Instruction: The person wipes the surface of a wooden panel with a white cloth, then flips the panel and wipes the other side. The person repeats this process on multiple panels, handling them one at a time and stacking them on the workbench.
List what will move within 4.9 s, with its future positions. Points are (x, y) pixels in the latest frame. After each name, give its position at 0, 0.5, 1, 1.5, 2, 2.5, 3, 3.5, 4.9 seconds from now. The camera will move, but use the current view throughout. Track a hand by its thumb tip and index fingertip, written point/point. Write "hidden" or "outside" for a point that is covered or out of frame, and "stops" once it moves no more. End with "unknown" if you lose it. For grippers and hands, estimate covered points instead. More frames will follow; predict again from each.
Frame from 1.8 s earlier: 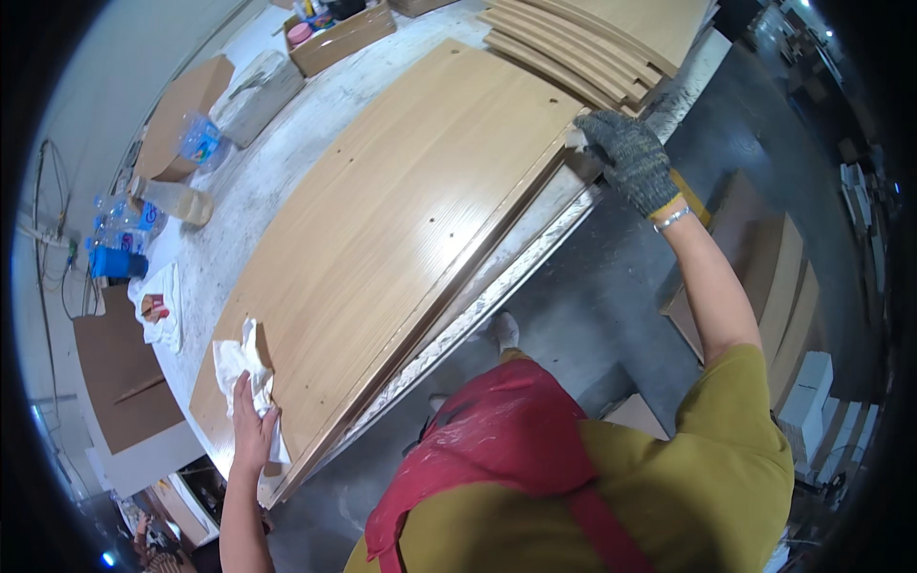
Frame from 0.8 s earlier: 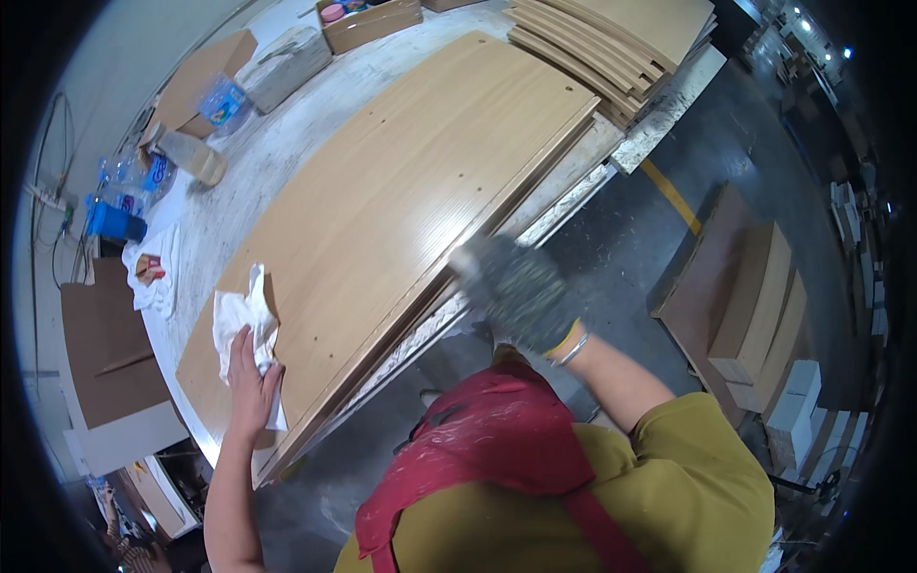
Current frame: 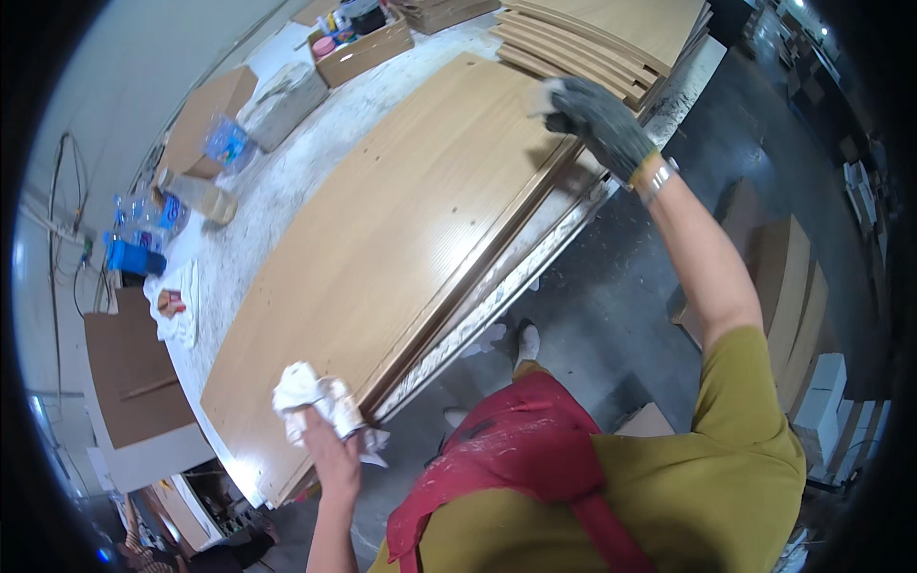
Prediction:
white wiping cloth: (318, 400) (551, 126) (574, 161) (575, 171) (576, 163) (472, 291) (378, 428) (405, 378) (316, 498)
small sanding block: (542, 99) (491, 74) (490, 75) (495, 77) (488, 77) (501, 61) (510, 72) (458, 126) (460, 123)
left hand: (353, 434)/(311, 402) (560, 171)/(577, 144) (574, 158)/(586, 128) (585, 148)/(588, 128) (587, 147)/(578, 120) (463, 328)/(456, 282) (360, 454)/(344, 423) (390, 412)/(377, 371) (308, 509)/(280, 489)
right hand: (556, 95)/(545, 97) (496, 64)/(495, 77) (501, 65)/(497, 78) (502, 65)/(500, 78) (503, 65)/(497, 81) (516, 54)/(514, 64) (515, 58)/(514, 66) (477, 118)/(457, 119) (484, 150)/(467, 128)

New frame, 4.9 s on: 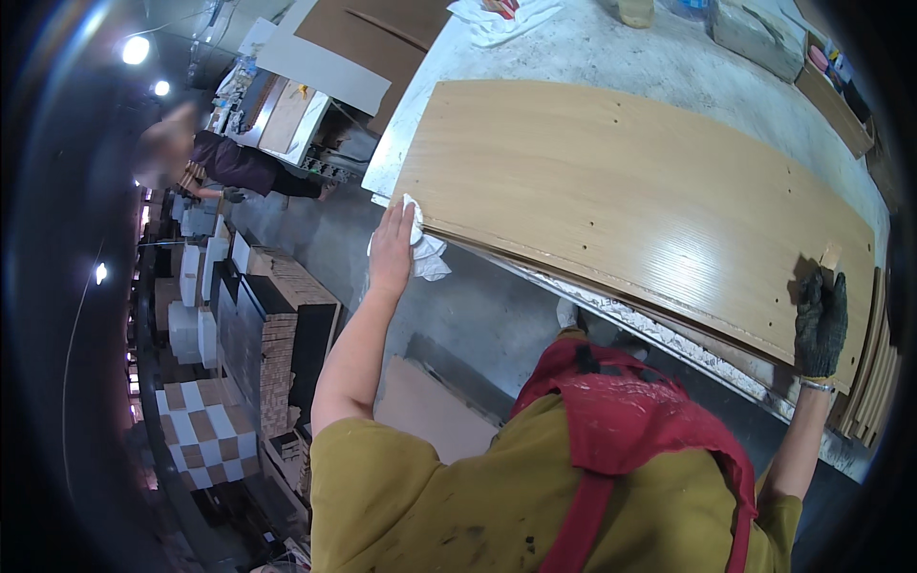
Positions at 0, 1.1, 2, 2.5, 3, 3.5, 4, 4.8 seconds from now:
white wiping cloth: (421, 244) (381, 253) (445, 205) (512, 237) (370, 187) (430, 156) (442, 70) (491, 44)
small sanding block: (828, 261) (831, 262) (832, 257) (836, 258) (844, 270) (848, 274) (848, 294) (834, 292)
left hand: (403, 240)/(409, 206) (350, 239)/(343, 226) (436, 202)/(415, 191) (517, 253)/(498, 224) (372, 171)/(369, 171) (412, 152)/(405, 152) (440, 87)/(435, 85) (494, 86)/(492, 80)
right hand: (813, 293)/(826, 269) (831, 289)/(832, 267) (839, 282)/(828, 268) (836, 281)/(831, 264) (846, 292)/(841, 271) (850, 308)/(846, 285) (843, 320)/(846, 302) (837, 299)/(835, 285)

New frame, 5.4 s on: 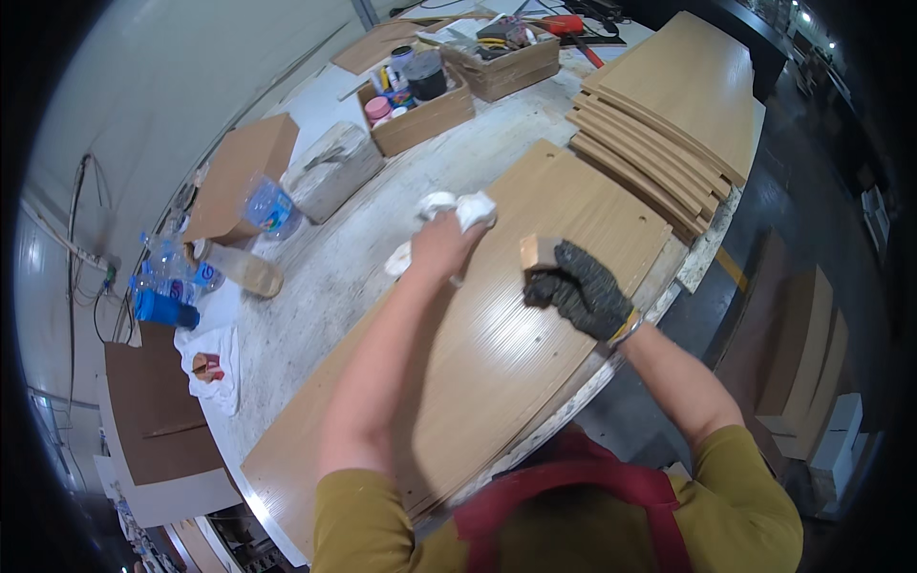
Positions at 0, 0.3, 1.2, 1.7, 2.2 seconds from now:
white wiping cloth: (456, 212) (535, 133) (478, 141) stops
small sanding block: (539, 252) (597, 252) (542, 262) (690, 306) (795, 230)
long wooden panel with drilled holes: (466, 329) (466, 329) (449, 321) (431, 309) (479, 325)
left hand: (484, 228)/(453, 225) (550, 149)/(522, 147) (342, 325)/(333, 344) (307, 300)/(299, 319) (355, 535)/(331, 503)
right hand: (559, 260)/(541, 263) (605, 256)/(587, 247) (556, 266)/(551, 249) (706, 313)/(694, 305) (807, 253)/(789, 234)

